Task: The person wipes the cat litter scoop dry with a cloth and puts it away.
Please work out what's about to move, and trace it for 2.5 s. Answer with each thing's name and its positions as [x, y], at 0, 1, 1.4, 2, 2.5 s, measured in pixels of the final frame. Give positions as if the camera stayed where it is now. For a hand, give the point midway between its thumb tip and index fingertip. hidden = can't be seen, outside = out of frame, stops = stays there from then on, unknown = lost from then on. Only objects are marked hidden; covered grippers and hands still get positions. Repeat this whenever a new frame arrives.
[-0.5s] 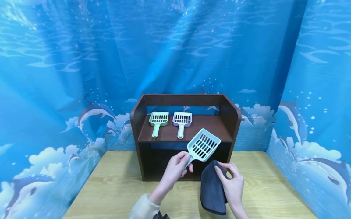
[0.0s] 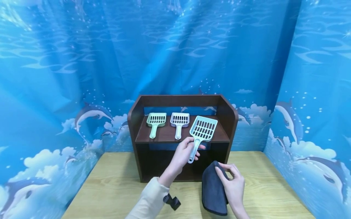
light blue litter scoop: [202, 132] [204, 122] stops
dark gray cloth: [214, 190] [221, 191] [230, 192] [244, 192] [233, 195]
left hand: [196, 142] [206, 127] [206, 130] [206, 128] [199, 128]
right hand: [217, 166] [224, 167] [234, 168] [247, 170] [231, 177]

